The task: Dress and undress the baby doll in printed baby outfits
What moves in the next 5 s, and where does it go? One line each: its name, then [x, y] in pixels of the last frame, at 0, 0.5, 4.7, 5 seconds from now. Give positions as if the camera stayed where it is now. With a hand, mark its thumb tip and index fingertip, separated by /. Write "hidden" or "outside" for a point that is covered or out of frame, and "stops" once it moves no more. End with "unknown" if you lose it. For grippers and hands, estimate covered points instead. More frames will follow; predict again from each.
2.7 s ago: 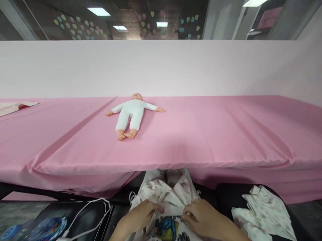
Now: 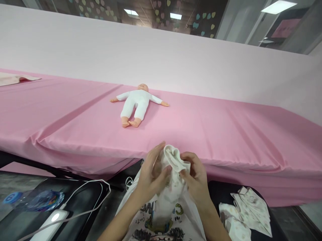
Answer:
white baby outfit with faint print: [171, 175] [159, 162] [171, 181] [177, 195]
left hand: [169, 169]/[166, 149] [156, 157]/[157, 154] [160, 186]/[165, 168] [169, 183]/[168, 166]
right hand: [179, 167]/[181, 158] [163, 178]/[173, 170] [192, 172]/[184, 158] [195, 192]/[175, 168]

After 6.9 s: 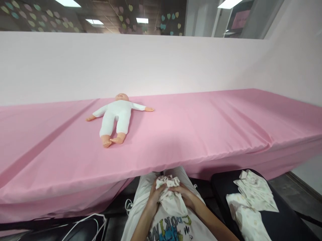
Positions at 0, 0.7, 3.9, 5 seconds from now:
white baby outfit with faint print: [170, 192] [168, 191] hidden [248, 191]

